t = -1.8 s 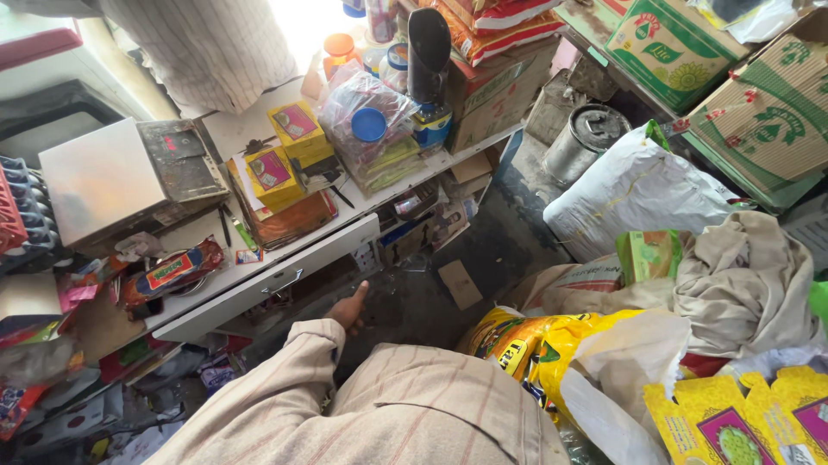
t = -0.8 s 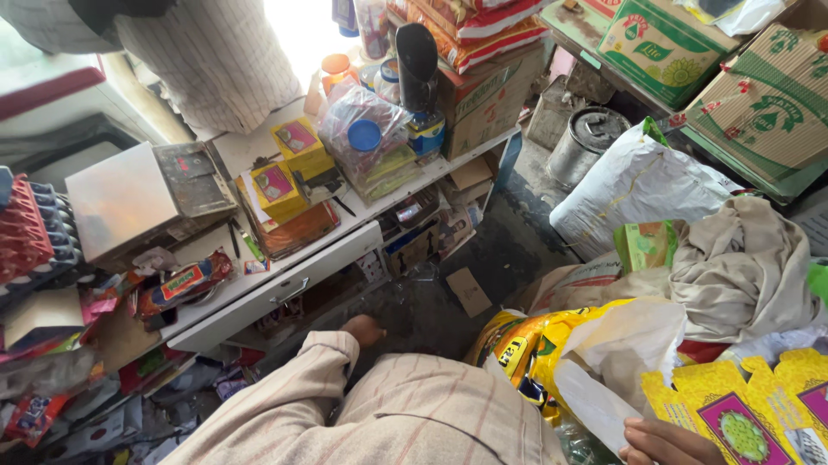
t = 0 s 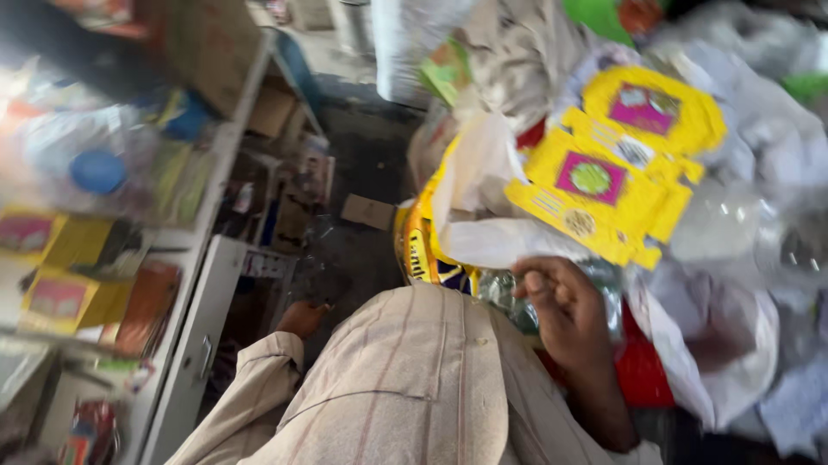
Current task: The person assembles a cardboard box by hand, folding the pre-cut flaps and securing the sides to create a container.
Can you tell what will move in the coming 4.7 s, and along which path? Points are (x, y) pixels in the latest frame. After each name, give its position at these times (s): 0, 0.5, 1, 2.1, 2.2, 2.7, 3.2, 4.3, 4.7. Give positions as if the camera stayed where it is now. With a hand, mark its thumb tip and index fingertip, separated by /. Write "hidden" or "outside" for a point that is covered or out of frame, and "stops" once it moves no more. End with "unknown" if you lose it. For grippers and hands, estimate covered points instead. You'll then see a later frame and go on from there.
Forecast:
yellow printed cardboard sweet box blank: (622, 160) (622, 160) (622, 160) (598, 135) (636, 129) (551, 171) (493, 180) (510, 199) (498, 214)
left hand: (335, 301)/(322, 318) (363, 280)/(351, 290) (364, 302)/(351, 318) (359, 306)/(349, 316) (358, 294)/(351, 303) (392, 153)/(436, 163) (444, 177)/(455, 179) (449, 187)/(480, 160) (456, 175)/(464, 178)
right hand: (533, 275)/(520, 269) (555, 300)/(553, 286) (542, 232)/(561, 193) (650, 175)/(647, 167) (690, 171)/(690, 171) (654, 225)/(653, 212) (641, 211)/(690, 176) (576, 177)/(582, 166) (562, 218)/(563, 188)

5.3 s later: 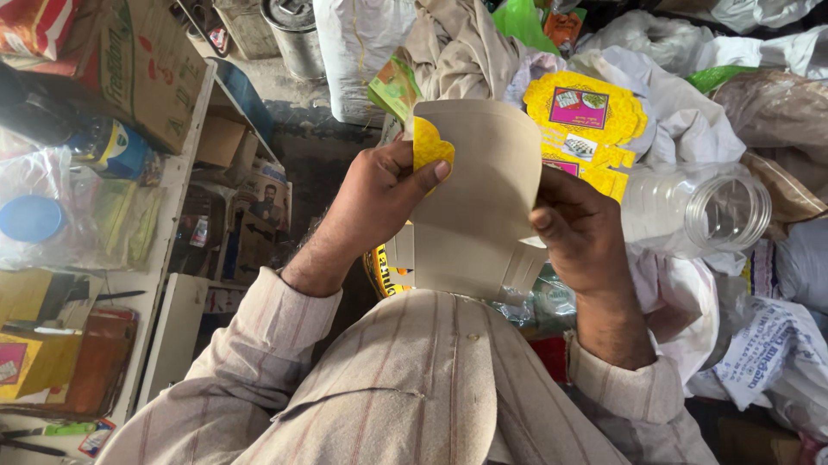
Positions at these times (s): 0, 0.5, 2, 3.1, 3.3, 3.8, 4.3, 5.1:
yellow printed cardboard sweet box blank: (475, 198) (485, 214) (510, 216) (471, 217) stops
left hand: (447, 167)/(444, 171) (455, 182)/(442, 191) (457, 205)/(445, 198) (441, 169)/(447, 162) (439, 172)/(452, 155) (437, 174)/(453, 166) (460, 205)/(434, 132) (419, 183)/(448, 155)
right hand: (542, 216)/(521, 170) (530, 185)/(528, 194) (544, 215)/(550, 218) (532, 177)/(522, 170) (520, 182)/(517, 165) (517, 184)/(516, 172) (520, 182)/(519, 165) (537, 192)/(536, 162)

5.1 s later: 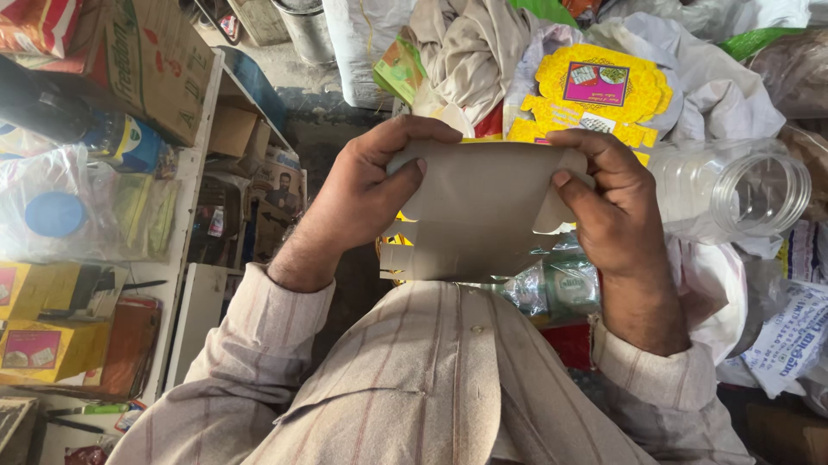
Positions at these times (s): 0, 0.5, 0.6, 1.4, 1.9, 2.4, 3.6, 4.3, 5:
yellow printed cardboard sweet box blank: (479, 209) (483, 216) (486, 215) (476, 224) (478, 221) (479, 227) (452, 228) (454, 219) (463, 128)
left hand: (419, 171)/(451, 138) (472, 178)/(461, 180) (472, 190)/(464, 183) (462, 198)/(453, 193) (462, 201)/(456, 192) (478, 224)/(461, 204) (418, 197)/(416, 184) (417, 192)/(409, 186) (385, 56)/(391, 59)
right hand: (554, 176)/(553, 142) (548, 182)/(539, 163) (542, 184)/(532, 169) (507, 194)/(514, 180) (536, 209)/(541, 186) (487, 215)/(490, 205) (518, 200)/(525, 193) (528, 194)/(531, 183) (527, 187)/(531, 164)

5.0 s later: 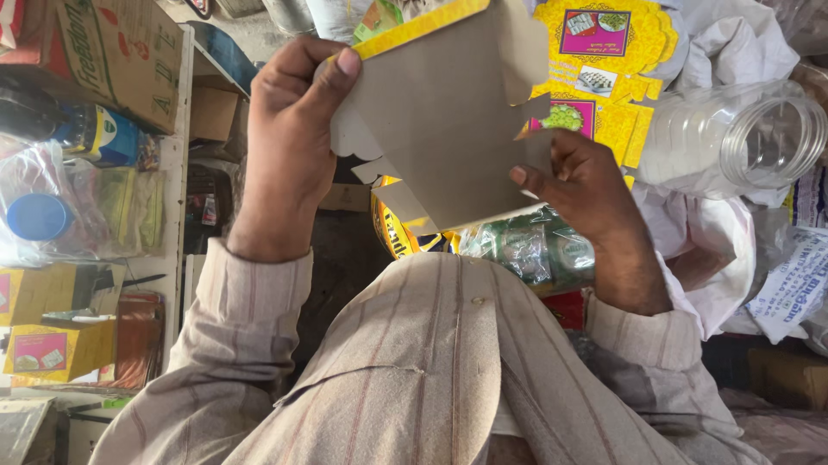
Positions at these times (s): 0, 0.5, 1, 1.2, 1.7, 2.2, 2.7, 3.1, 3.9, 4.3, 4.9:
yellow printed cardboard sweet box blank: (440, 119) (471, 123) (485, 185) (484, 192) (487, 206) (490, 191) (481, 167) (481, 169) (479, 204) (468, 208) (460, 208)
left hand: (347, 56)/(355, 59) (408, 113)/(414, 89) (426, 163)/(448, 135) (419, 156)/(431, 154) (457, 211)/(458, 168) (457, 186)/(453, 167) (449, 159)/(441, 144) (453, 161)/(448, 150) (461, 192)/(453, 190) (452, 190)/(433, 184) (438, 189)/(409, 185)
right hand: (515, 172)/(517, 148) (537, 150)/(544, 112) (546, 143)/(548, 129) (553, 160)/(551, 146) (527, 179)/(534, 151) (532, 167)/(563, 126) (542, 173)/(529, 145) (516, 174)/(516, 163) (490, 193)/(497, 179) (495, 187)/(508, 178) (503, 185)/(520, 177)

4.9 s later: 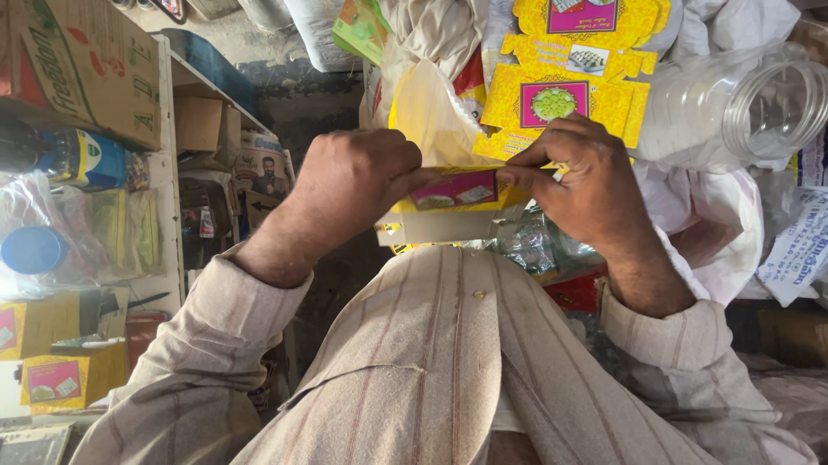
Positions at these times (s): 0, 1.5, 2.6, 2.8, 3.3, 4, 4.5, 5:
yellow printed cardboard sweet box blank: (455, 200) (472, 157) (472, 199) (478, 199) (483, 202) (470, 227) (475, 157) (480, 149)
left hand: (433, 181)/(401, 177) (423, 177)/(437, 165) (437, 188)/(446, 67) (443, 193)/(452, 77) (449, 211)/(461, 87) (433, 190)/(437, 156) (373, 125)/(420, 130) (405, 151)/(413, 136)
right hand: (502, 176)/(520, 168) (539, 116)/(552, 88) (486, 213)/(485, 163) (494, 223)/(497, 142) (501, 234)/(518, 165) (584, 193)/(501, 136) (533, 171)/(515, 154) (545, 170)/(530, 156)

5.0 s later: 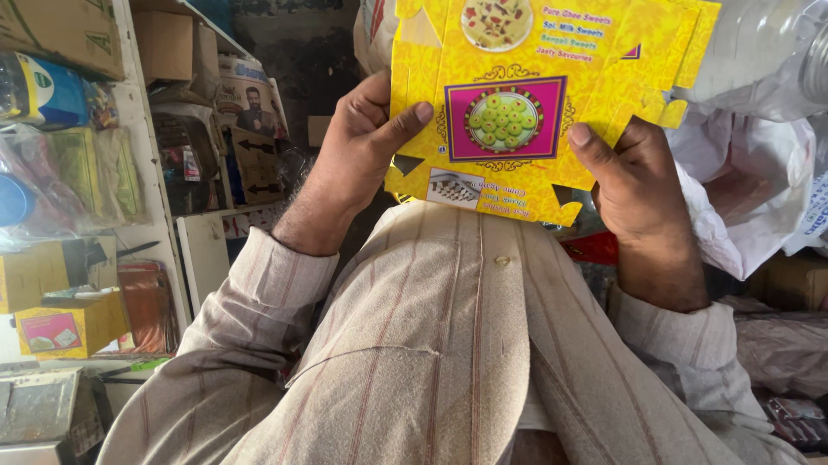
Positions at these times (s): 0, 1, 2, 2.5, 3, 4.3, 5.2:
yellow printed cardboard sweet box blank: (507, 110) (497, 121) (487, 165) (492, 165) (490, 167) (486, 232) (479, 211)
left hand: (424, 110)/(434, 94) (452, 94)/(474, 80) (471, 179)/(466, 161) (476, 166)/(465, 149) (485, 172)/(481, 161) (461, 241)/(462, 223) (406, 225)/(396, 215)
right hand: (579, 134)/(562, 119) (524, 182)/(558, 35) (501, 208)/(517, 166) (502, 188)/(510, 164) (502, 174)/(515, 166) (512, 225)/(513, 212) (539, 193)/(543, 180)

